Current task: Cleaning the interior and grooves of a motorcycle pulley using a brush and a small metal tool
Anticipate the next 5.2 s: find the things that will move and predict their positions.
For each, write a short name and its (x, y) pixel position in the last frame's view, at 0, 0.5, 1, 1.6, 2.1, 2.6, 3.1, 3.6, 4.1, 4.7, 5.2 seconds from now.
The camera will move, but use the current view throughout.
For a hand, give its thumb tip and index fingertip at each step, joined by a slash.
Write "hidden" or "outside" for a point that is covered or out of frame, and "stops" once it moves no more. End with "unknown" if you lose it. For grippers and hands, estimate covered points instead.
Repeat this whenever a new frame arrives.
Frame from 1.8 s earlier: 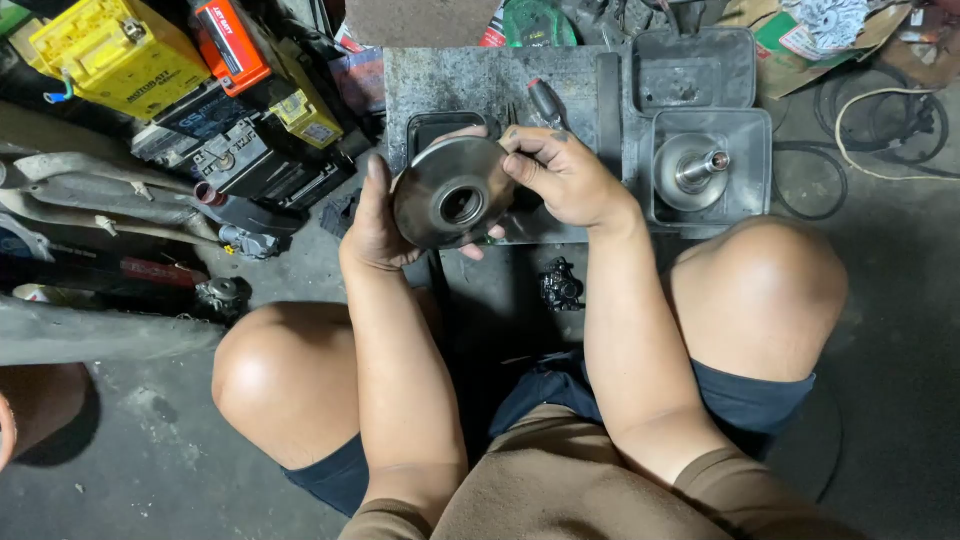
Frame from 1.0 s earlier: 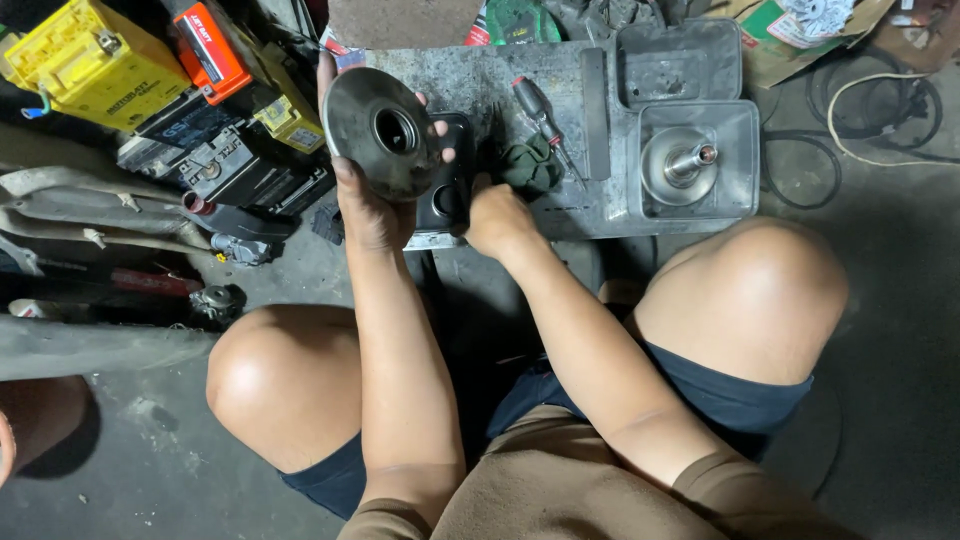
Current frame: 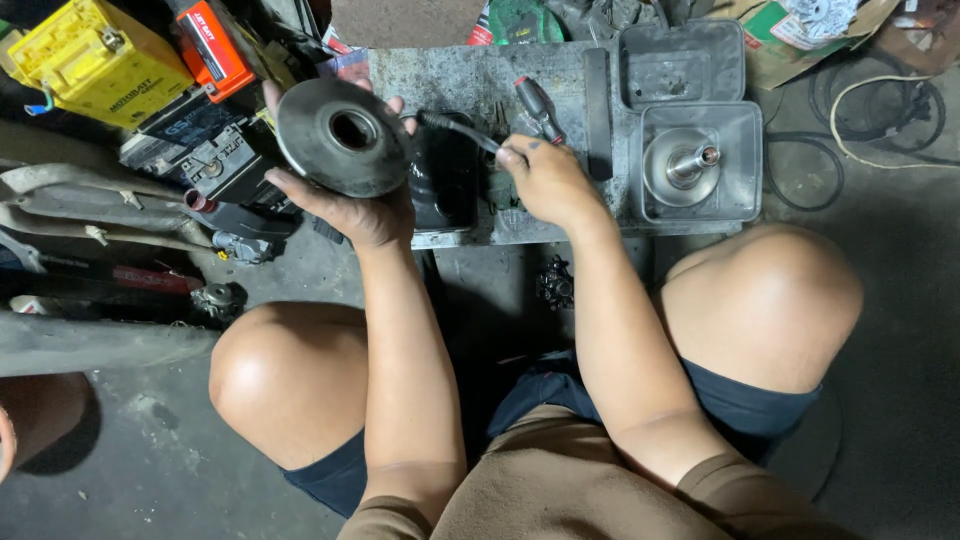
round metal pulley half: (343, 137) (352, 136) (343, 142) (352, 140) (364, 139) (358, 141) (381, 137) (425, 141) (460, 137) (473, 139) (458, 139)
small toothbrush-style brush: (474, 137) (412, 178) (424, 181) (437, 174) (463, 155) (466, 146) (448, 185) (481, 163) (503, 139) (514, 105) (511, 105)
left hand: (266, 174)/(270, 86) (294, 175)/(279, 106) (278, 184)/(268, 116) (269, 168)/(285, 87) (278, 147)/(322, 76) (267, 140)/(315, 76) (289, 136)/(344, 70) (425, 144)/(413, 74) (501, 149)/(451, 67) (526, 175)/(462, 65) (499, 172)/(425, 66)
right hand: (509, 155)/(505, 165) (469, 201)/(453, 202) (476, 198)/(462, 207) (485, 189)/(466, 191) (503, 174)/(482, 176) (513, 167)/(493, 164) (498, 195)/(479, 198) (506, 178)/(492, 176) (523, 158)/(500, 140) (532, 134)/(536, 140) (531, 137)/(531, 141)

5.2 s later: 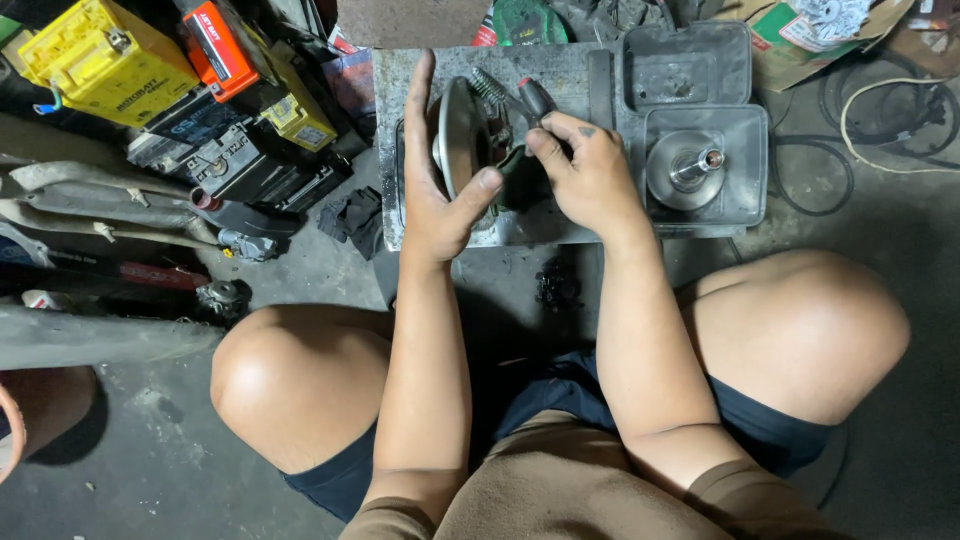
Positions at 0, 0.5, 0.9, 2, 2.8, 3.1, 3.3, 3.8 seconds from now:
round metal pulley half: (461, 139) (457, 143) (440, 138) (469, 157) (430, 136) (433, 132) (447, 140) (451, 143)
small toothbrush-style brush: (514, 105) (502, 150) (510, 178) (527, 181) (508, 167) (493, 169) (505, 134) (507, 133)
left hand: (502, 173)/(429, 66) (517, 183)/(450, 77) (505, 173)/(419, 64) (540, 204)/(470, 80) (503, 177)/(404, 65) (504, 180)/(412, 64) (515, 192)/(438, 69) (518, 184)/(434, 70)
right hand: (534, 138)/(534, 142) (519, 170)/(530, 186) (525, 198)/(529, 209) (549, 197)/(533, 191) (527, 180)/(523, 187) (513, 186)/(505, 177) (517, 152)/(510, 146) (518, 141)/(512, 161)

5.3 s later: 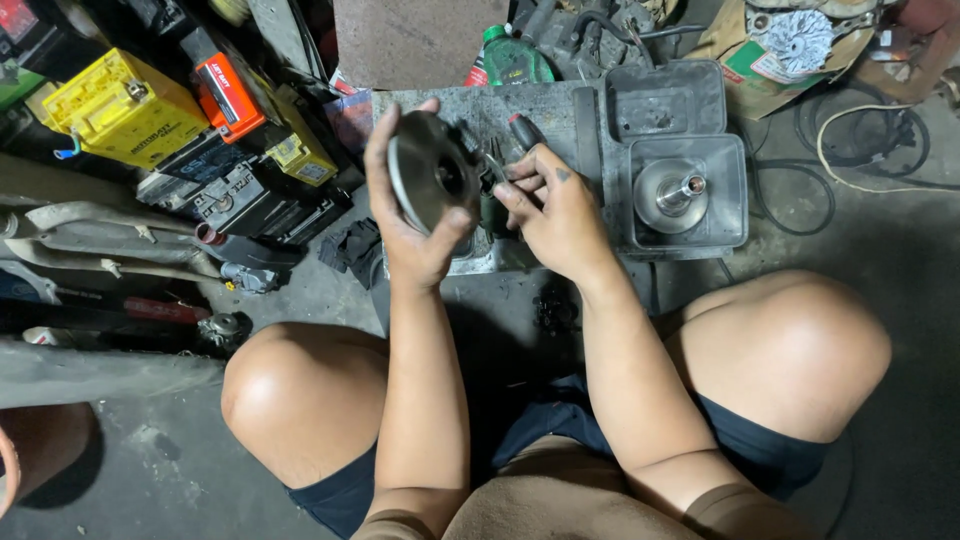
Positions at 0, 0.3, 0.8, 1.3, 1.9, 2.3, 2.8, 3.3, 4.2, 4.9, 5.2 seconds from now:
round metal pulley half: (434, 171) (416, 171) (395, 172) (393, 173) (377, 177) (384, 177) (381, 173) (448, 192) (446, 186) (397, 178) (397, 181)
small toothbrush-style brush: (492, 166) (468, 184) (480, 184) (479, 188) (471, 199) (462, 219) (467, 216) (490, 170) (479, 182) (480, 200) (476, 192)
left hand: (476, 213)/(400, 108) (430, 223)/(364, 107) (402, 210)/(336, 110) (397, 221)/(327, 116) (385, 208)/(305, 136) (370, 207)/(318, 135) (328, 217)/(321, 116) (401, 218)/(445, 112) (413, 202)/(429, 110) (340, 205)/(342, 114) (344, 207)/(343, 121)
right hand: (503, 195)/(511, 181) (493, 209)/(487, 188) (506, 209)/(504, 198) (502, 218)/(496, 203) (499, 224)/(487, 215) (491, 237)/(475, 229) (504, 233)/(483, 226) (517, 197)/(506, 164) (504, 206)/(511, 196) (509, 220)/(511, 206) (503, 216)/(509, 204)

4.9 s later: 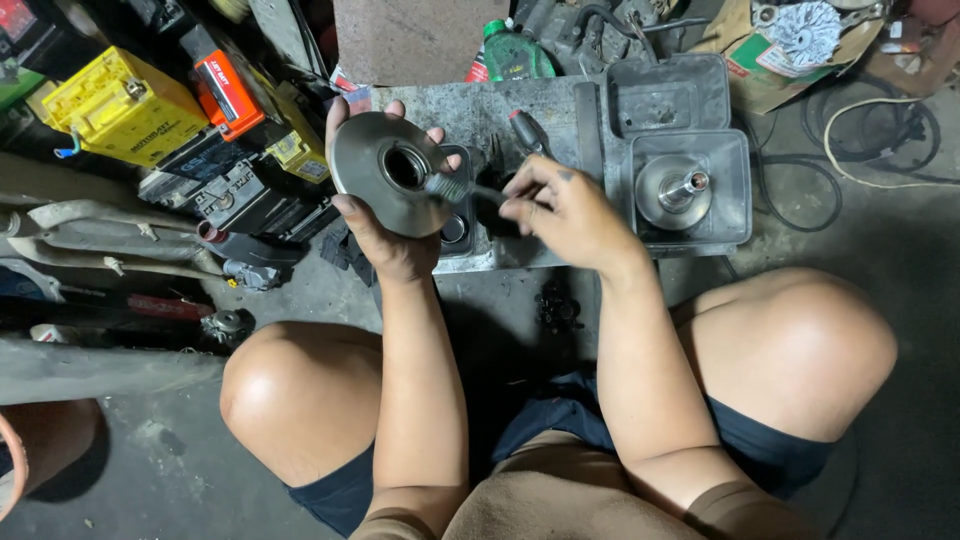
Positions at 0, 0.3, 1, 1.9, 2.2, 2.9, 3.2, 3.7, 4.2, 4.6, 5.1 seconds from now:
round metal pulley half: (394, 172) (394, 175) (403, 174) (430, 172) (426, 172) (475, 167) (471, 164) (485, 169) (471, 169) stops
small toothbrush-style brush: (480, 193) (476, 185) (484, 169) (485, 162) (484, 174) (530, 181) (531, 195) (560, 175) (542, 193) (529, 211) (531, 169)
left hand: (336, 200)/(339, 107) (340, 202)/(340, 115) (407, 202)/(375, 110) (481, 196)/(407, 106) (427, 207)/(383, 99) (444, 175)/(450, 81) (424, 173)/(434, 79) (419, 167)/(457, 83) (403, 162)/(439, 82) (403, 164)/(434, 83) (396, 163)/(430, 83)
right hand: (509, 214)/(511, 200) (504, 209)/(509, 197) (508, 204)/(511, 190) (507, 195)/(510, 183) (506, 201)/(504, 184) (545, 194)/(539, 187) (546, 201)/(540, 201) (577, 172)/(571, 169) (557, 200)/(552, 206) (547, 212)/(540, 221) (546, 184)/(541, 186)

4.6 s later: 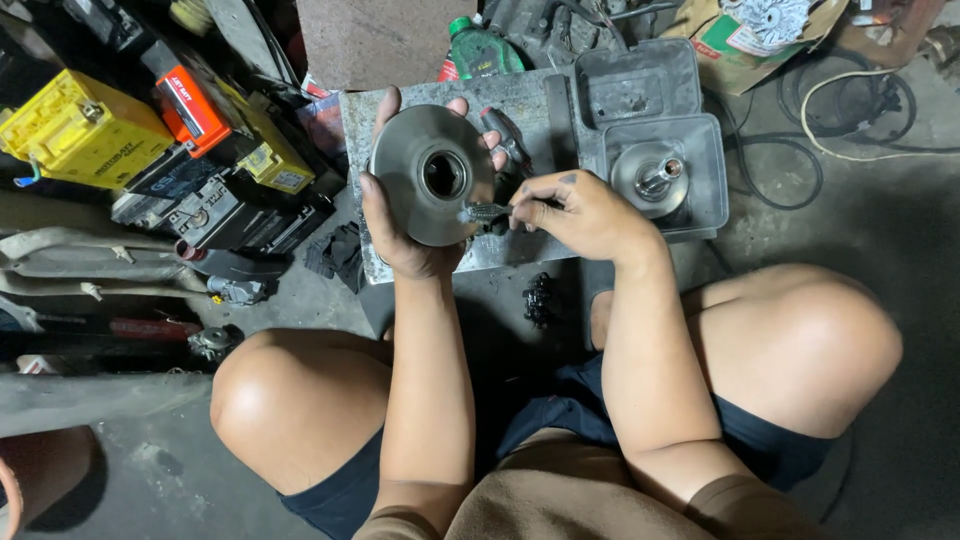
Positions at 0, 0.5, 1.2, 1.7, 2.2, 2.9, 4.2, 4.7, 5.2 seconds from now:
round metal pulley half: (434, 174) (430, 172) (431, 176) (460, 174) (472, 177) (430, 172) (416, 171) (407, 171) (394, 175)
small toothbrush-style brush: (502, 212) (500, 170) (500, 193) (495, 175) (518, 157) (493, 189) (475, 223) (490, 183) (467, 204)
left hand: (365, 173)/(394, 91) (358, 173)/(388, 91) (365, 178)/(393, 94) (455, 190)/(443, 99) (482, 200)/(464, 103) (434, 191)/(405, 98) (377, 188)/(361, 98) (355, 186)/(340, 105) (351, 192)/(328, 122)
right hand: (519, 211)/(514, 221) (516, 184)/(512, 186) (515, 200)/(516, 219) (509, 180)/(512, 200) (523, 166)/(522, 191) (508, 197)/(507, 212) (489, 225)/(488, 240) (505, 190)/(509, 213) (482, 207)/(490, 225)

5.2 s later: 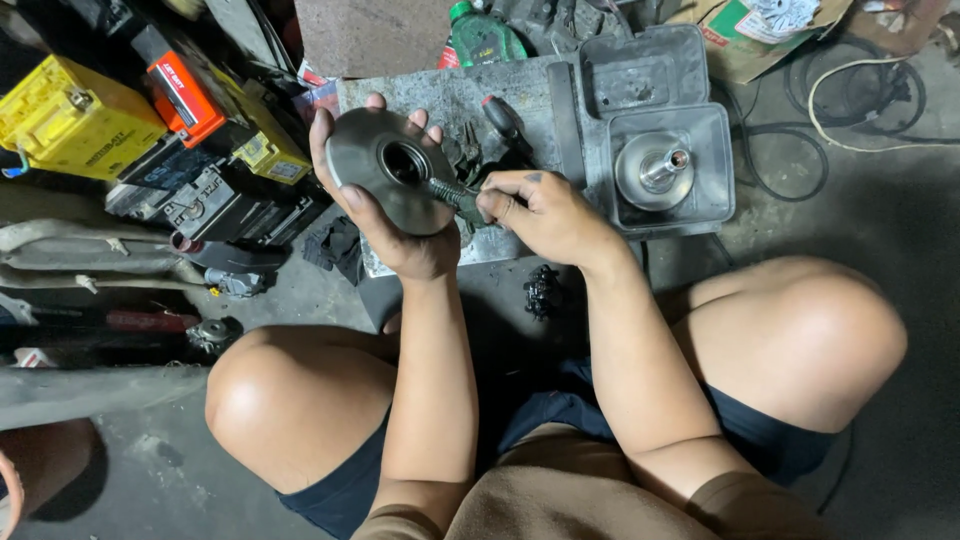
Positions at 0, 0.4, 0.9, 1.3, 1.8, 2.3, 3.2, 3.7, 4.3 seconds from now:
round metal pulley half: (391, 170) (386, 173) (378, 175) (383, 174) (377, 175) (373, 174) (431, 171) (454, 178) (447, 175)
small toothbrush-style brush: (468, 198) (476, 171) (451, 197) (437, 216) (455, 197) (446, 217) (490, 158) (475, 181) (471, 168)
left hand: (347, 188)/(323, 114) (339, 191)/(321, 118) (322, 192)/(309, 125) (323, 190)/(316, 124) (312, 194)/(308, 120) (306, 186)/(309, 108) (396, 159)/(403, 82) (381, 179)/(444, 88) (392, 179)/(419, 88)
right hand: (483, 201)/(491, 219) (486, 183)/(486, 190) (462, 208)/(470, 225) (452, 219)/(463, 241) (472, 198)/(476, 220) (463, 215)/(464, 235) (505, 166)/(500, 187) (490, 188)/(504, 187) (495, 195)/(497, 187)

